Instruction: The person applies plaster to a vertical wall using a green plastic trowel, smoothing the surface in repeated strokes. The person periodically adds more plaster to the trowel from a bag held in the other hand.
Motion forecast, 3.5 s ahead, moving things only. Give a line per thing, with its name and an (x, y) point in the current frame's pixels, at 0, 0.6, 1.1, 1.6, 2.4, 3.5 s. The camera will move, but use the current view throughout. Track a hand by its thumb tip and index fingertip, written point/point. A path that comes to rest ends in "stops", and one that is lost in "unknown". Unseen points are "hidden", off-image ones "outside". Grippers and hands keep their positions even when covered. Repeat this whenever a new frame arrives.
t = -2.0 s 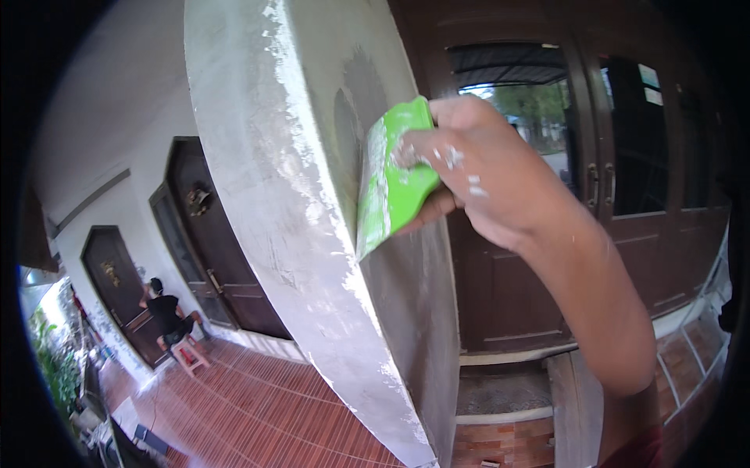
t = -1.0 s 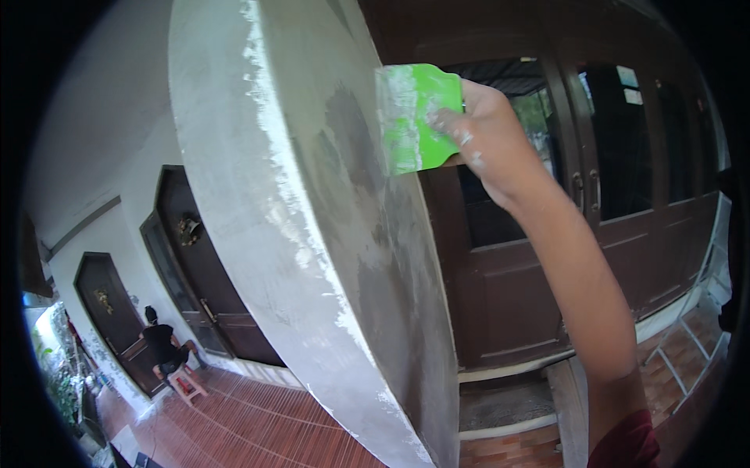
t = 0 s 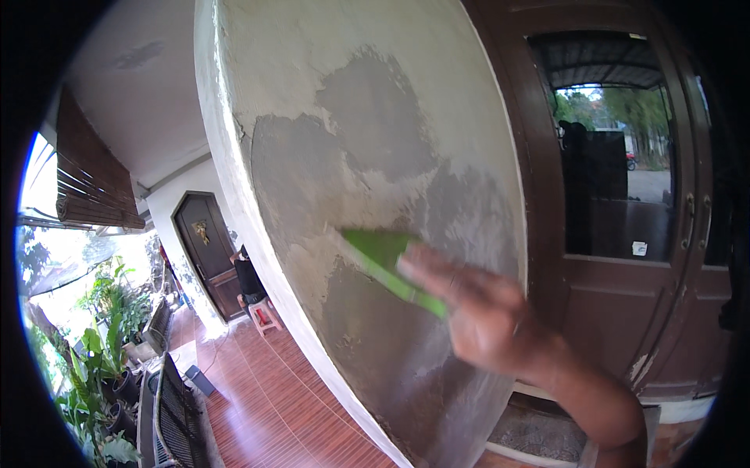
green plastic trowel: (387, 264) (353, 258) (286, 93) (389, 302) (357, 245) (377, 324)
right hand: (439, 296)/(403, 259) (407, 291)/(343, 276) (362, 121)/(286, 90) (433, 319)/(386, 318) (382, 286)/(356, 253) (399, 359)/(369, 350)

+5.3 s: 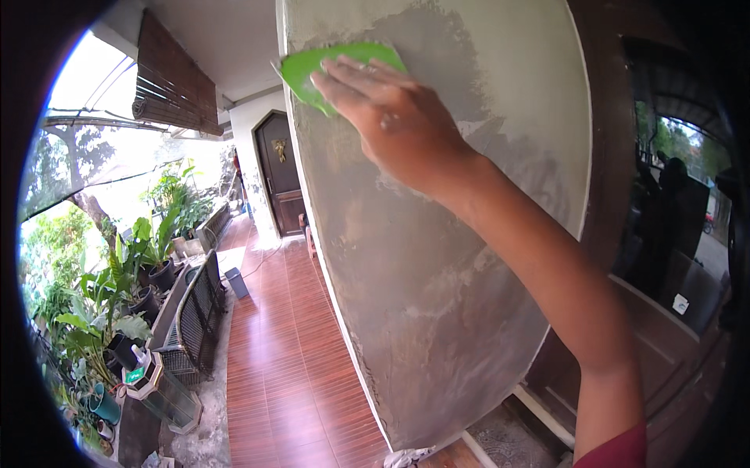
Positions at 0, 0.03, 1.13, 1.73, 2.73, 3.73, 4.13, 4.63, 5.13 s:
green plastic trowel: (337, 75) (336, 79) (375, 193) (355, 212) (430, 164) (420, 283) (518, 133) (497, 224) (461, 176)
right hand: (353, 132)/(329, 101) (345, 126)/(322, 96) (382, 230)/(363, 203) (374, 252)/(347, 233) (457, 202)/(438, 174) (448, 310)/(426, 291) (525, 176)/(521, 142) (516, 259)/(509, 226) (443, 206)/(453, 166)

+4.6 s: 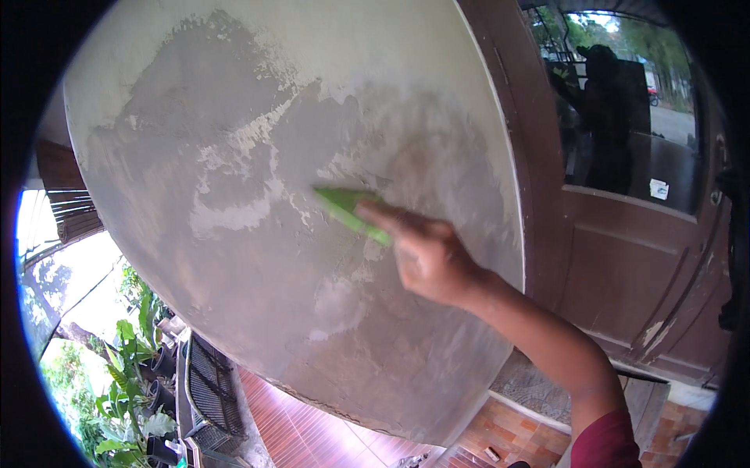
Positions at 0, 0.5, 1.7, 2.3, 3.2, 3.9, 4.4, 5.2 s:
green plastic trowel: (352, 211) (285, 178) (246, 220) (285, 154) (264, 193) (180, 65) (205, 255) (267, 206)
crumpled whitish plaster bag: (410, 462) (412, 462) (410, 463) outside outside (405, 466) outside outside
left hand: outside/(411, 467) outside/(415, 467) outside/(417, 467) outside outside outside outside outside
right hand: (402, 237)/(363, 207) (284, 220)/(268, 174) (263, 260)/(227, 230) (285, 195)/(271, 146) (309, 219)/(264, 182) (219, 97)/(188, 76) (251, 266)/(200, 266) (322, 207)/(278, 235)

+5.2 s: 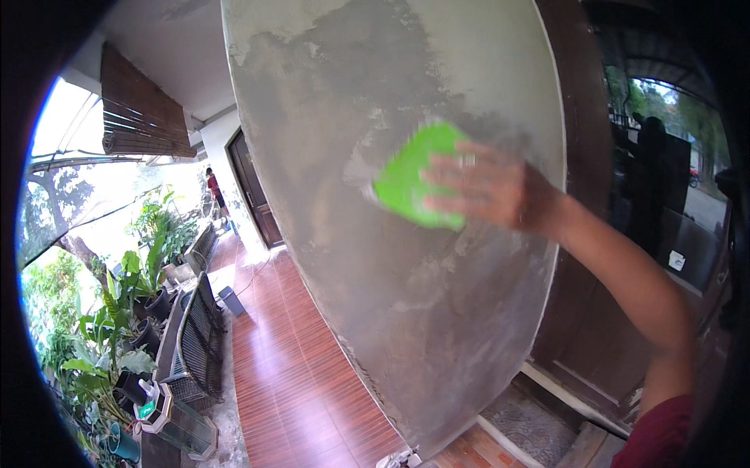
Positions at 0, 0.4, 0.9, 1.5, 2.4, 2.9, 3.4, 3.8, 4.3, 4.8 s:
green plastic trowel: (422, 178) (378, 220) (333, 219) (361, 168) (370, 136) (342, 136) (337, 162) (396, 147) (402, 166) (322, 234)
crumpled whitish plaster bag: (398, 460) (414, 459) (414, 464) (404, 467) (362, 465) (351, 464) (341, 462) (333, 461) (340, 462) (355, 454)
left hand: outside/(405, 460) outside/(421, 454) outside/(422, 460) outside/(413, 466) outside/(369, 466) unknown
right hand: (466, 195)/(429, 204) (407, 247)/(365, 239) (319, 266)/(310, 221) (351, 225)/(347, 171) (363, 155)/(372, 128) (339, 147)/(348, 130) (339, 186)/(343, 150) (391, 182)/(397, 144) (408, 193)/(416, 174) (358, 259)/(310, 260)

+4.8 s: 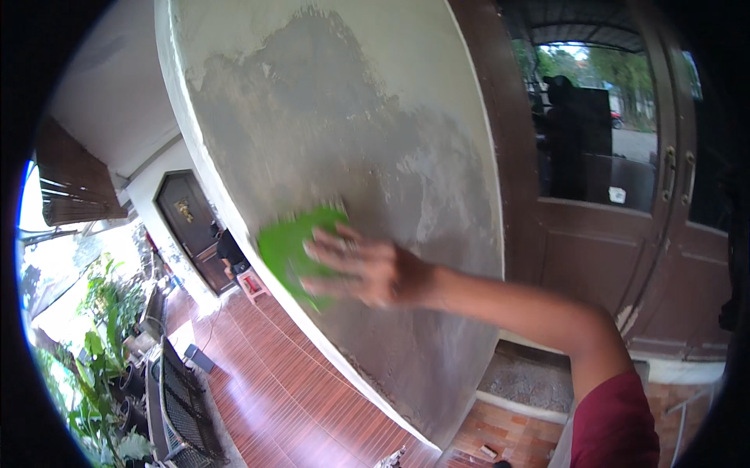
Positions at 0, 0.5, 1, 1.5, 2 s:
green plastic trowel: (302, 252) (307, 189) (397, 127) (422, 177) (294, 278)
crumpled whitish plaster bag: (390, 460) (445, 443) (447, 444) (452, 450) (460, 440)
left hand: outside/(399, 459) (452, 448)/(452, 444) (460, 445)/(459, 442) (467, 449)/(463, 445) (467, 439)/(463, 435)
right hand: (340, 267)/(301, 278) (354, 206)/(327, 219) (428, 167)/(406, 135) (431, 227)/(425, 183) (316, 333)/(296, 273)

